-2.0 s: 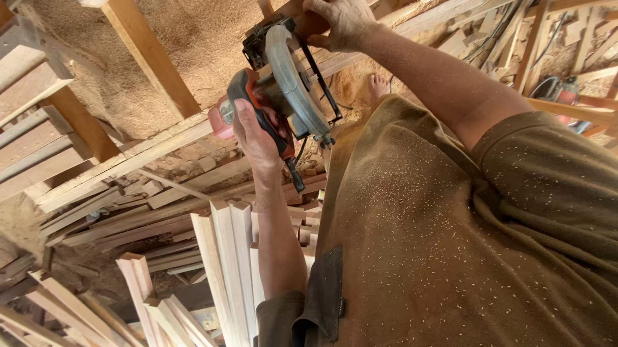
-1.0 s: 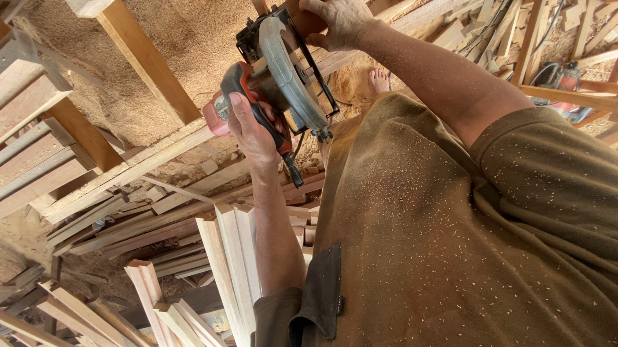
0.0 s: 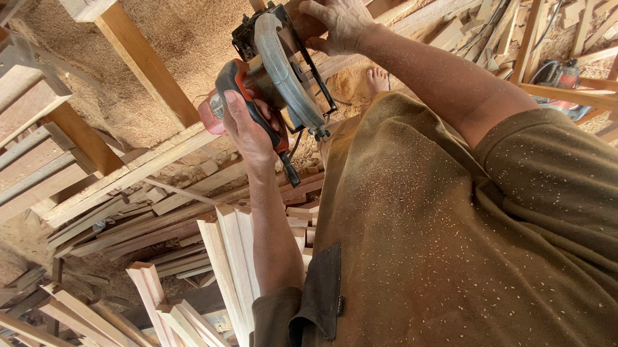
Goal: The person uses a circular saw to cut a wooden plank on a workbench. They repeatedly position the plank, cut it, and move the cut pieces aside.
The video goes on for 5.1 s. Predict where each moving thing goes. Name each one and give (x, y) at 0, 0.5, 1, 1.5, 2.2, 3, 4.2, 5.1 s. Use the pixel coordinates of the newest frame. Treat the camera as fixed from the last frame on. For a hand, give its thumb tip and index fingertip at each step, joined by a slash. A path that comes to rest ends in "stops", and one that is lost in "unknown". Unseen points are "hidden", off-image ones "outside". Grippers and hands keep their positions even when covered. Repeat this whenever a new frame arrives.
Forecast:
red and grey circular saw: (264, 84) (263, 82) (262, 80) (261, 77) (253, 59) (272, 102) (240, 128) (393, 63)
wooden plank with saw cuts: (352, 5) (351, 6) (351, 5) (350, 6) (348, 11) (354, 12) outside (345, 12)
left hand: (226, 96)/(253, 95) (225, 96)/(246, 79) (222, 92)/(246, 76) (220, 88)/(244, 72) (206, 64)/(236, 60) (236, 113)/(246, 88) (199, 150)/(212, 116) (361, 69)/(371, 70)
right hand: (311, 42)/(303, 10) (312, 45)/(306, 13) (314, 51)/(308, 16) (318, 54)/(311, 20) (318, 55)/(312, 22) (317, 54)/(313, 22) (382, 15)/outside (437, 15)/outside

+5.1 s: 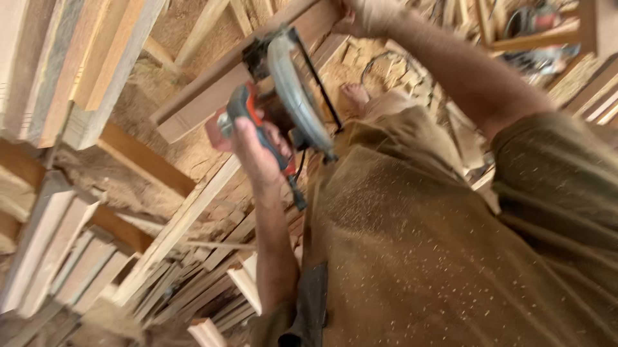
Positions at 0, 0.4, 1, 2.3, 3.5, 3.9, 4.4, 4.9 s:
red and grey circular saw: (273, 104) (308, 81) (319, 61) (313, 52) (308, 33) (304, 25) (297, 0) (308, 37)
left hand: (239, 124)/(262, 115) (275, 90)/(296, 86) (279, 71)/(298, 71) (273, 62)/(295, 67) (261, 38)/(287, 48) (256, 27)/(283, 39) outside/(273, 13) (262, 48)/(288, 54)
right hand: (337, 28)/(335, 5) (339, 18)/(332, 8) (341, 22)/outside (342, 28)/outside (348, 25)/outside (353, 23)/outside (353, 20)/outside (343, 18)/outside

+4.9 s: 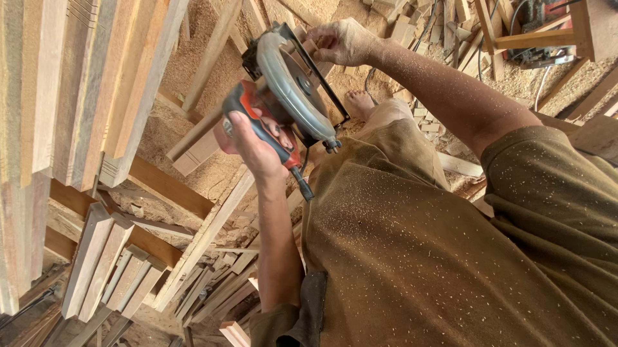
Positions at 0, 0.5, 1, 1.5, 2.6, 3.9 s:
red and grey circular saw: (273, 98) (272, 100) (254, 73) (228, 125) (176, 274) (253, 140)
wooden plank with saw cuts: (250, 103) (248, 104) (248, 100) (242, 102) (244, 99) (243, 113)
left hand: (233, 116)/(259, 111) (232, 115)/(259, 110) (205, 78)/(237, 82) (179, 158)/(205, 135) (140, 313)/(158, 274) (218, 164)/(244, 148)
right hand: (317, 58)/(307, 40) (313, 62)/(307, 38) (314, 59)/(306, 36) (313, 54)/(303, 30) (220, 66)/(227, 63) (303, 49)/(298, 33)

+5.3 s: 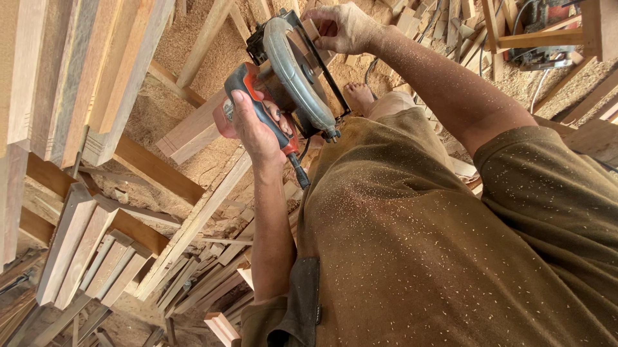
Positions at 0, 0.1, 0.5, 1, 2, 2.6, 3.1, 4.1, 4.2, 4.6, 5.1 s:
red and grey circular saw: (276, 87) (275, 85) (273, 81) (267, 76) (255, 57) (256, 56) (281, 92) (243, 43) (239, 52) (199, 169) (178, 223)
wooden plank with saw cuts: (246, 93) (247, 94) (246, 93) (245, 92) (244, 91) (239, 102) (246, 88) (240, 87) (235, 84) (240, 74) (274, 51)
left hand: (232, 96)/(258, 97) (231, 95)/(258, 96) (227, 90)/(255, 92) (222, 83)/(250, 86) (209, 59)/(239, 66) (189, 50)/(225, 55) (238, 101)/(257, 92) (181, 20)/(215, 36) (181, 40)/(215, 49) (165, 186)/(195, 166) (149, 240)/(166, 211)
right hand: (318, 45)/(306, 17) (318, 45)/(306, 17) (319, 46)/(307, 16) (319, 46)/(308, 14) (320, 45)/(308, 18) (316, 44)/(305, 16) (317, 40)/(307, 12) (314, 33)/(303, 4) (312, 29)/outside (287, 51)/outside (295, 72)/(255, 37)

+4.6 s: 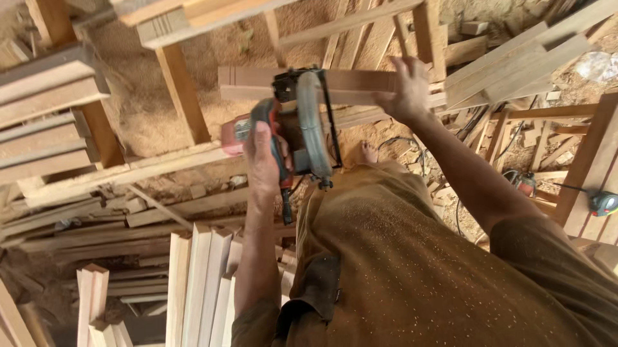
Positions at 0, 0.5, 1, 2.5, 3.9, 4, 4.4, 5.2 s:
red and grey circular saw: (290, 132) (225, 161) (256, 141) (261, 127) (260, 114) (259, 113) (258, 97) (259, 135)
wooden plank with saw cuts: (331, 86) (359, 90) (351, 93) (349, 105) (344, 109) (343, 109) (341, 111) (346, 103)
left hand: (260, 125)/(280, 127) (194, 158)/(215, 144) (226, 135)/(246, 138) (224, 115)/(245, 125) (221, 102)/(241, 113) (221, 100)/(241, 111) (217, 79)/(237, 94) (222, 128)/(244, 132)
right hand: (377, 98)/(391, 56) (362, 114)/(353, 70) (311, 104)/(320, 75) (309, 110)/(319, 88) (311, 117)/(319, 96) (311, 117)/(319, 96) (311, 120)/(319, 99) (310, 112)/(321, 89)

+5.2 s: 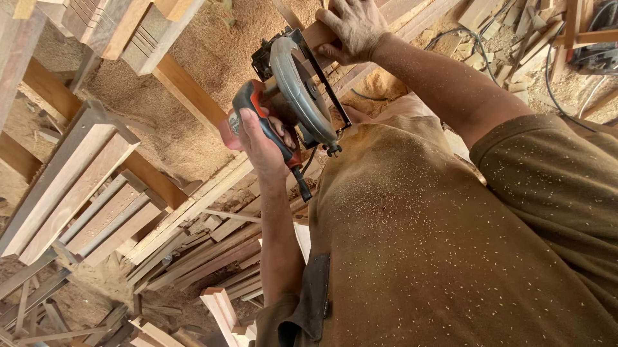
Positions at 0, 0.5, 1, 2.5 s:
red and grey circular saw: (281, 101) (265, 77) (245, 60) (204, 173)
wooden plank with saw cuts: (359, 14) (360, 21) (366, 15) (354, 31)
left hand: (239, 114)/(264, 107) (218, 82)/(246, 85) (194, 63)/(225, 62) (166, 200)/(184, 184)
right hand: (321, 50)/(322, 14) (326, 54)/(325, 22) (323, 53)/(324, 16) (348, 75)/(324, 22)

